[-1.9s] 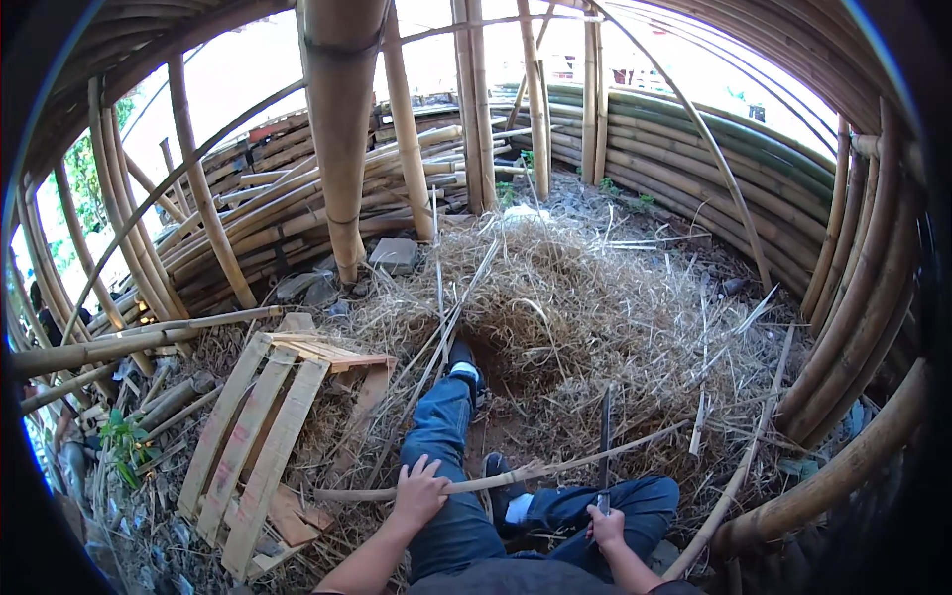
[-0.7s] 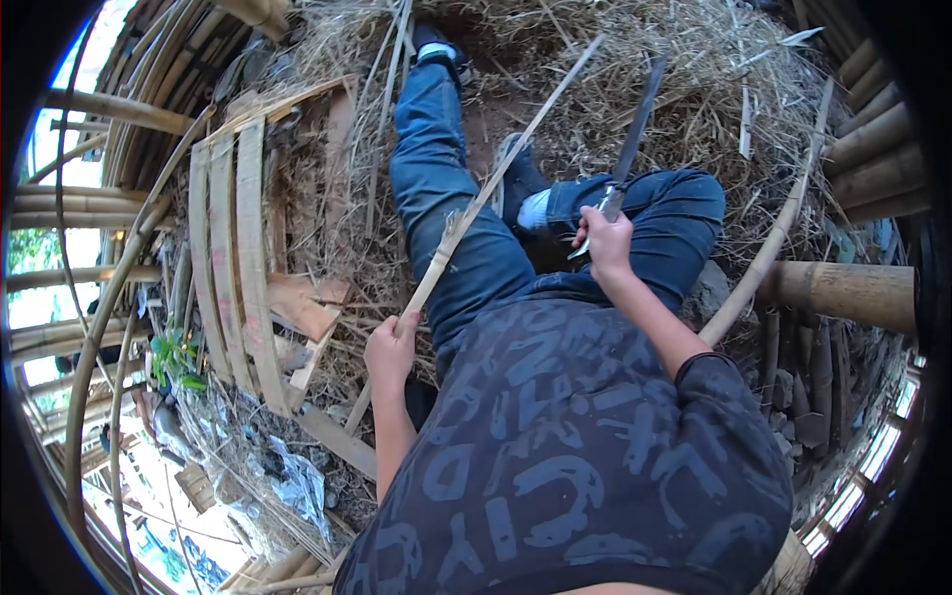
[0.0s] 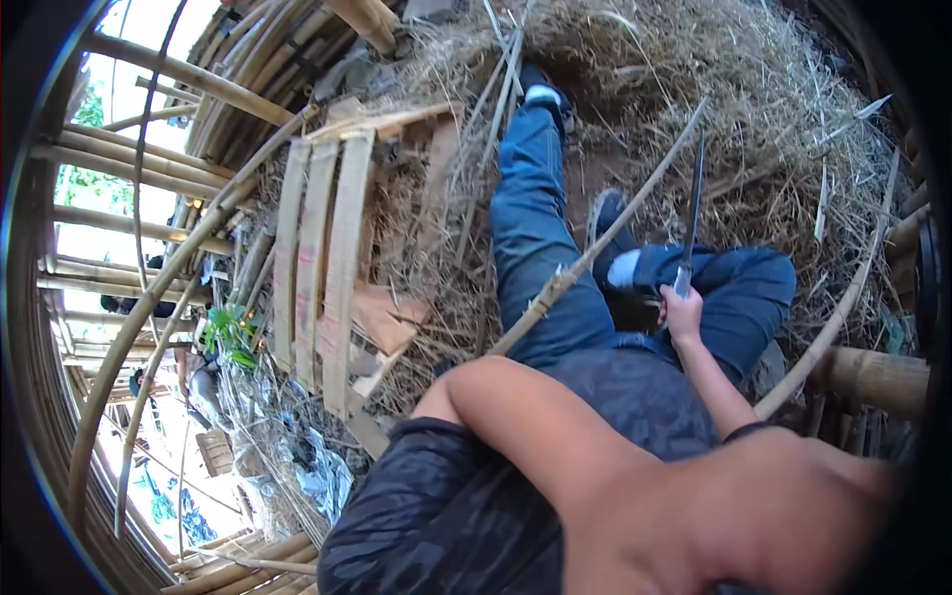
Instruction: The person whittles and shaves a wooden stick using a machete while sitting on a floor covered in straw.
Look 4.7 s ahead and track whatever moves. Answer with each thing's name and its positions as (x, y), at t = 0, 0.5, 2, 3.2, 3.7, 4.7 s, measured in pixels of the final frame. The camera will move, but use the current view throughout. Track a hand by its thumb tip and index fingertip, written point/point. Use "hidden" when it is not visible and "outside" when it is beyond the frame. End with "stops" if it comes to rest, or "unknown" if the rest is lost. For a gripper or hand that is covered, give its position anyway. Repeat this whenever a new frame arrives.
thin bamboo stick: (562, 283) (562, 283) (569, 277) (548, 272) (550, 264) (557, 264)
machete with a dark handle: (695, 216) (683, 220) (623, 202) (581, 178) (610, 162) (599, 149)
right hand: (664, 284)/(668, 294) (661, 294)/(667, 301) (678, 253)/(698, 255) (651, 225)/(677, 221) (678, 200)/(707, 196) (660, 186)/(688, 189)

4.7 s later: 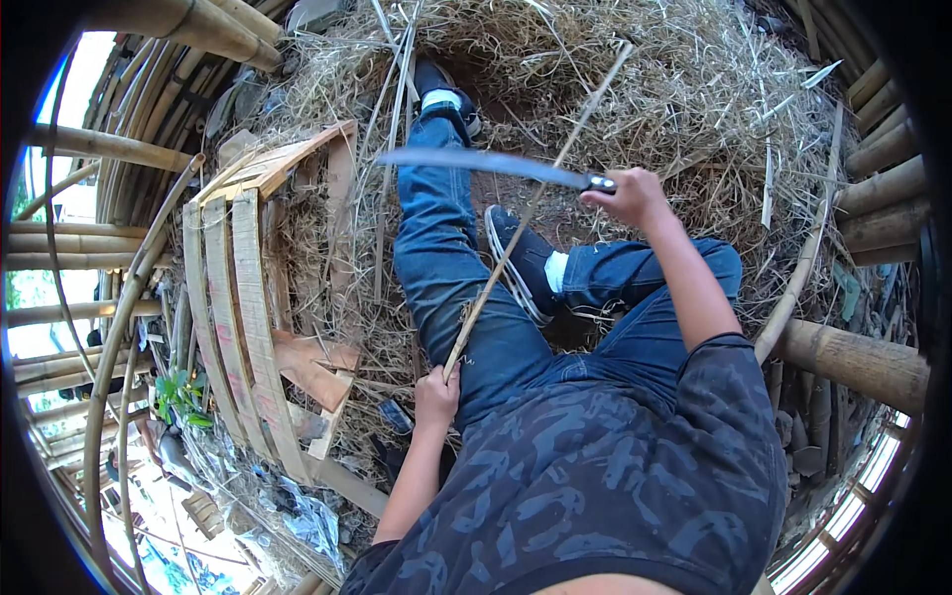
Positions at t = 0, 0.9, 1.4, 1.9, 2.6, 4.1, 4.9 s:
thin bamboo stick: (476, 309) (470, 308) (473, 308) (481, 334) (494, 327) (496, 295) (488, 308)
machete with a dark handle: (506, 164) (467, 200) (596, 75) (477, 219) (492, 206) (571, 146) (576, 120)
left hand: (456, 364)/(447, 381) (451, 363)/(449, 378) (452, 364)/(449, 379) (452, 394)/(447, 417) (457, 380)/(452, 399) (469, 351)/(461, 370) (468, 354)/(461, 373)
right hand: (580, 198)/(613, 192) (547, 217)/(583, 202) (637, 132)/(665, 154) (564, 245)/(585, 244) (566, 249)/(582, 239) (612, 186)/(639, 209) (618, 167)/(646, 188)

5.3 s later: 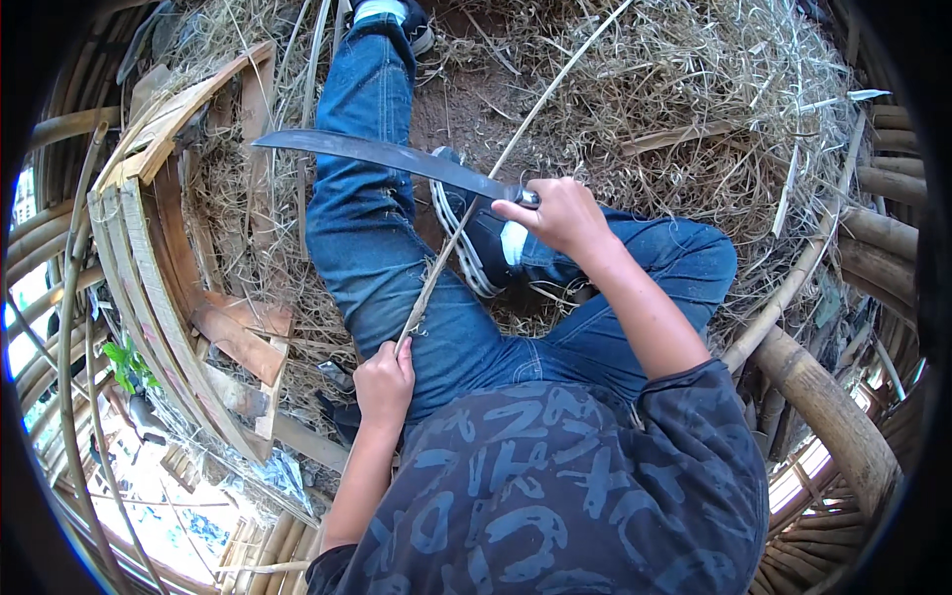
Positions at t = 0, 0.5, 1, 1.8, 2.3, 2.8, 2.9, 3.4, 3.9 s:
machete with a dark handle: (409, 161) (563, 77) (510, 103) (507, 99) (434, 143) (610, 34) (620, 41) (424, 196) (419, 204)
right hand: (495, 210)/(539, 205) (624, 132)/(663, 150) (587, 145)/(624, 149) (586, 140)/(622, 152) (520, 188)/(559, 202) (642, 101)/(668, 137) (659, 103)/(683, 139) (511, 240)/(558, 237) (512, 236)/(557, 218)

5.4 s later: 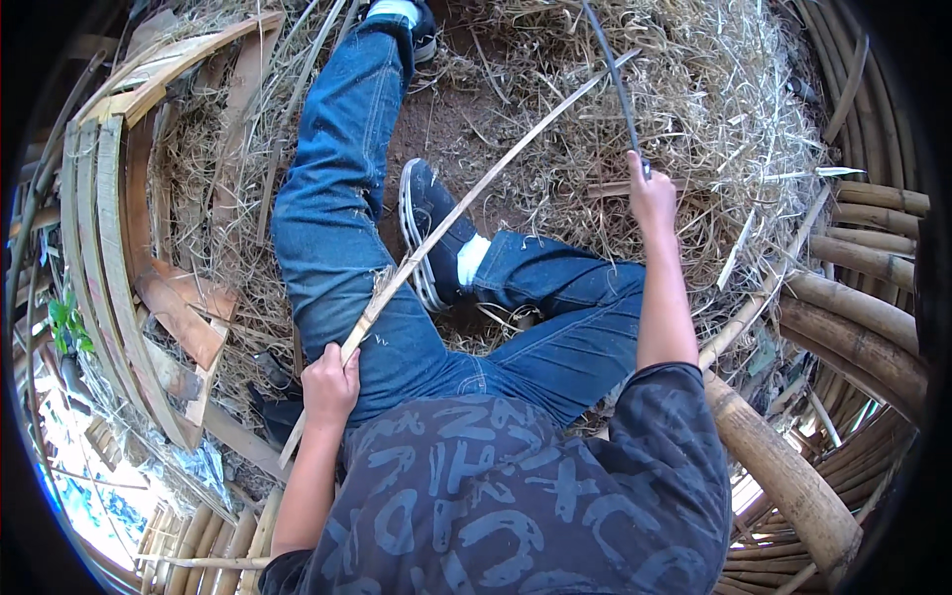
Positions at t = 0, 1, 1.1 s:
machete with a dark handle: (619, 86) (432, 161) (436, 160)
right hand: (629, 152)/(636, 190) (499, 242)/(518, 236) (506, 240)/(522, 233)

